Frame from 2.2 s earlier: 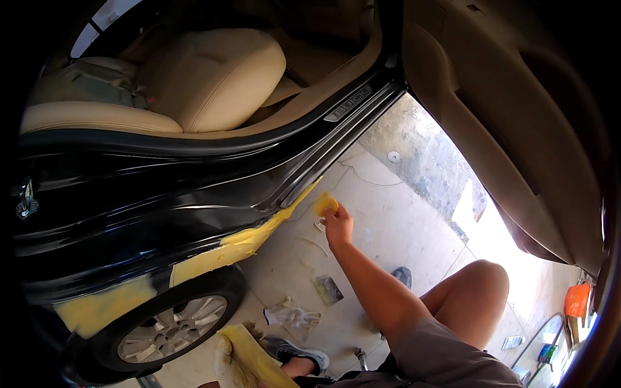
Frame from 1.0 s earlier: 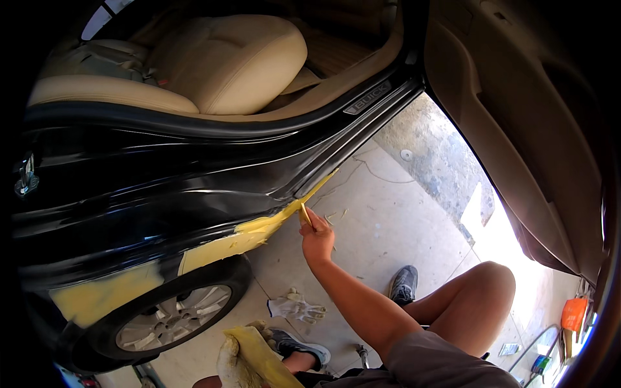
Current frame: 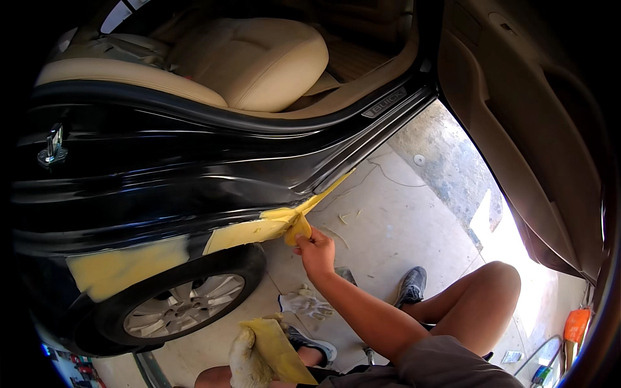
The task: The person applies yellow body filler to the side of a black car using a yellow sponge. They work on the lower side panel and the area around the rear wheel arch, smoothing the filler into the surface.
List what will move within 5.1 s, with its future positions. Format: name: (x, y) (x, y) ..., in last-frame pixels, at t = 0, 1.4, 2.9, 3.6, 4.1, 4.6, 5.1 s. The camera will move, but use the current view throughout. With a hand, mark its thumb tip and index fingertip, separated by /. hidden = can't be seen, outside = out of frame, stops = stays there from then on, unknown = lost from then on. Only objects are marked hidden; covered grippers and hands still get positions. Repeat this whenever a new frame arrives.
small yellow filler spreader: (298, 230) (238, 257) (292, 231) (304, 226) (264, 240) (219, 250) (300, 259)
wide filler-coated mixing plate: (277, 350) (262, 358) (264, 362) (261, 362) (261, 364) (253, 369) (244, 364)
left hand: (242, 328)/(272, 319) (220, 335)/(254, 323) (224, 342)/(258, 328) (223, 343)/(257, 328) (221, 344)/(255, 329) (209, 347)/(244, 331) (203, 342)/(234, 329)
right hand: (298, 235)/(296, 224) (249, 266)/(246, 247) (296, 238)/(294, 221) (307, 232)/(306, 218) (265, 247)/(262, 231) (217, 258)/(221, 227) (301, 264)/(298, 256)

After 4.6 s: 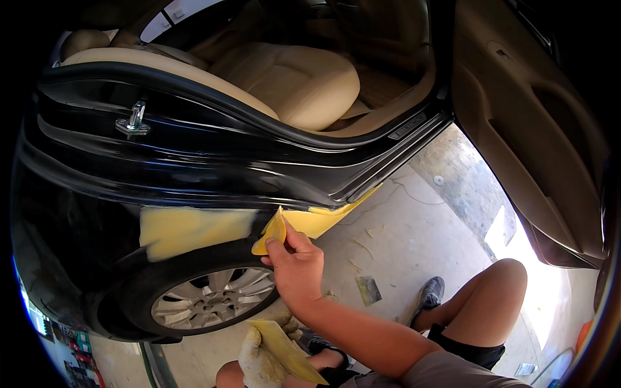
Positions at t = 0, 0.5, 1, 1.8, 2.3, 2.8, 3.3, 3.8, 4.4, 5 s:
small yellow filler spreader: (272, 234) (331, 261) (339, 235) (340, 229) (318, 242) (324, 250) (307, 257) (331, 237) (332, 243) (309, 254)
left hand: (246, 325)/(279, 316) (240, 320)/(272, 311) (247, 321)/(277, 322) (250, 324)/(282, 315) (248, 332)/(276, 320) (246, 328)/(280, 319) (248, 330)/(280, 320) (253, 327)/(286, 318) (268, 329)/(291, 322) (253, 330)/(287, 322)
right hand: (271, 239)/(275, 216) (332, 264)/(330, 258) (338, 238)/(336, 235) (340, 235)/(338, 229) (315, 247)/(313, 240) (323, 254)/(321, 251) (310, 263)/(307, 262) (331, 239)/(332, 235) (333, 246)/(334, 242) (313, 257)/(313, 254)

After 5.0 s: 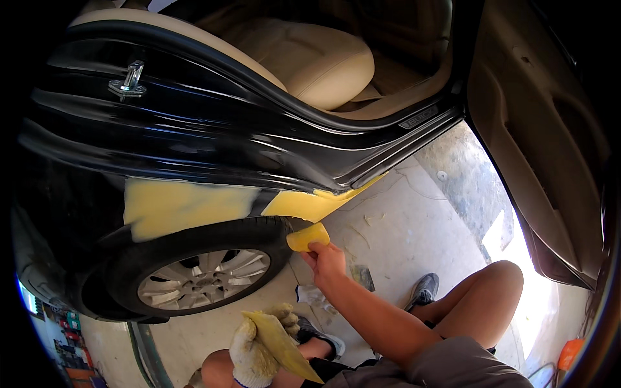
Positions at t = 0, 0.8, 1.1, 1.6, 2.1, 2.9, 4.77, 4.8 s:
small yellow filler spreader: (308, 238) (316, 227) (343, 244) (360, 257) (371, 253) (380, 248) (346, 280) (346, 279)
wide filler-coated mixing plate: (280, 344) (283, 346) (285, 341) (284, 306) (293, 289) (331, 282) (324, 295) (322, 296)
left hand: (245, 319)/(281, 310) (243, 320)/(279, 310) (245, 312)/(285, 306) (252, 288)/(267, 277) (268, 273)/(281, 265) (306, 271)/(323, 257) (292, 285)/(315, 270) (290, 285)/(314, 270)
right hand: (311, 241)/(311, 238) (320, 233)/(319, 228) (345, 249)/(344, 245) (364, 261)/(362, 257) (374, 257)/(373, 251) (390, 255)/(382, 239) (359, 289)/(344, 280) (360, 286)/(346, 277)

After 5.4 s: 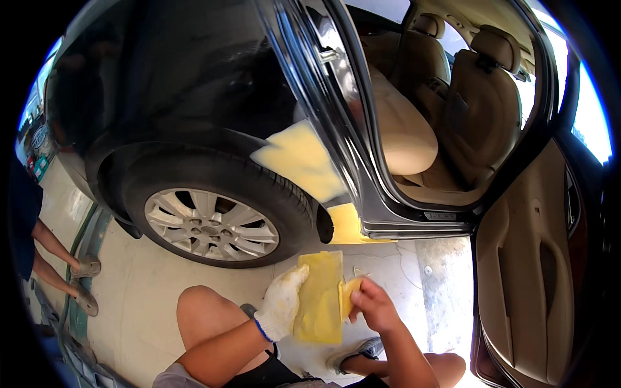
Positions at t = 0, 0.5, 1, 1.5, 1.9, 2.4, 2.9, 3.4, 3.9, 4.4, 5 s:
small yellow filler spreader: (348, 295) (344, 295) (340, 288) (354, 253) (308, 159) (305, 136) (351, 195) (295, 143) (345, 191) (323, 222) (315, 259)
wide filler-coated mixing plate: (319, 297) (307, 263) (318, 274) (272, 271) (256, 266) (259, 274) (267, 286) (274, 288) (275, 296) (263, 280) (280, 273)
left hand: (305, 272)/(317, 270) (289, 274)/(295, 255) (310, 295)/(312, 274) (259, 264)/(267, 253) (238, 254)/(249, 244) (244, 263)/(255, 253) (252, 277)/(262, 267) (258, 279)/(268, 271) (259, 288)/(269, 283) (245, 268)/(256, 258) (272, 298)/(274, 270)
right hand: (353, 292)/(344, 290) (350, 291)/(348, 287) (345, 284)/(343, 283) (360, 251)/(360, 240) (322, 177)/(303, 155) (316, 160)/(294, 138) (356, 215)/(338, 195) (310, 155)/(288, 136) (356, 206)/(336, 188) (335, 229)/(318, 214) (321, 268)/(315, 254)

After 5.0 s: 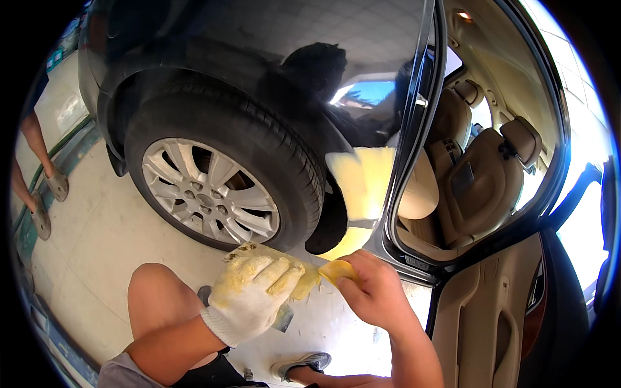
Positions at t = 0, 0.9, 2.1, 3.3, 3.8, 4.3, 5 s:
small yellow filler spreader: (339, 273) (368, 187) (362, 232) (379, 256) (343, 301) (338, 307) (343, 284)
wide filler-coated mixing plate: (299, 276) (283, 273) (294, 294) (294, 294) (298, 287) (294, 287) (303, 313)
left hand: (280, 299)/(295, 272) (273, 286)/(272, 271) (284, 305)/(287, 290) (279, 284)/(291, 283) (281, 265)/(300, 266) (275, 266)/(297, 268) (287, 286)/(300, 290)
right hand: (343, 283)/(339, 268) (358, 215)/(349, 194) (359, 246)/(352, 227) (376, 261)/(380, 245) (340, 311)/(347, 290) (336, 318)/(341, 298) (359, 270)/(340, 280)

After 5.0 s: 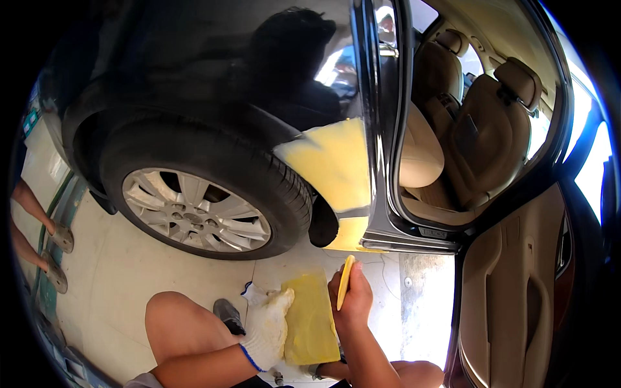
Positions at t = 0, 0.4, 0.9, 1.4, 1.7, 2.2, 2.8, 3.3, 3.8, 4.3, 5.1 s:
small yellow filler spreader: (345, 281) (332, 310) (320, 336) outside outside hidden hidden outside (429, 387) (324, 383) (365, 353)
wide filler-coated mixing plate: (310, 318) (298, 303) (266, 308) (261, 328) (314, 316) (272, 319) (229, 319) (207, 322) (292, 328) (291, 304) (308, 310)
black rear car door with tan lining: (534, 272) (534, 272) (534, 272) (534, 272) (534, 272) (534, 272) hidden (510, 227) (535, 261) stops
left hand: (286, 293)/(303, 293) (279, 281)/(297, 282) (253, 283)/(275, 289) (263, 298)/(277, 306) (319, 301)/(338, 308) (316, 314)/(333, 322) (240, 289)/(264, 295) (209, 285)/(232, 314) (303, 290)/(326, 311) (295, 274)/(314, 283) (288, 299)/(301, 281)
right hand: (361, 262)/(341, 277) (336, 306)/(331, 309) (325, 339)/(330, 332) outside/(342, 387) outside unknown

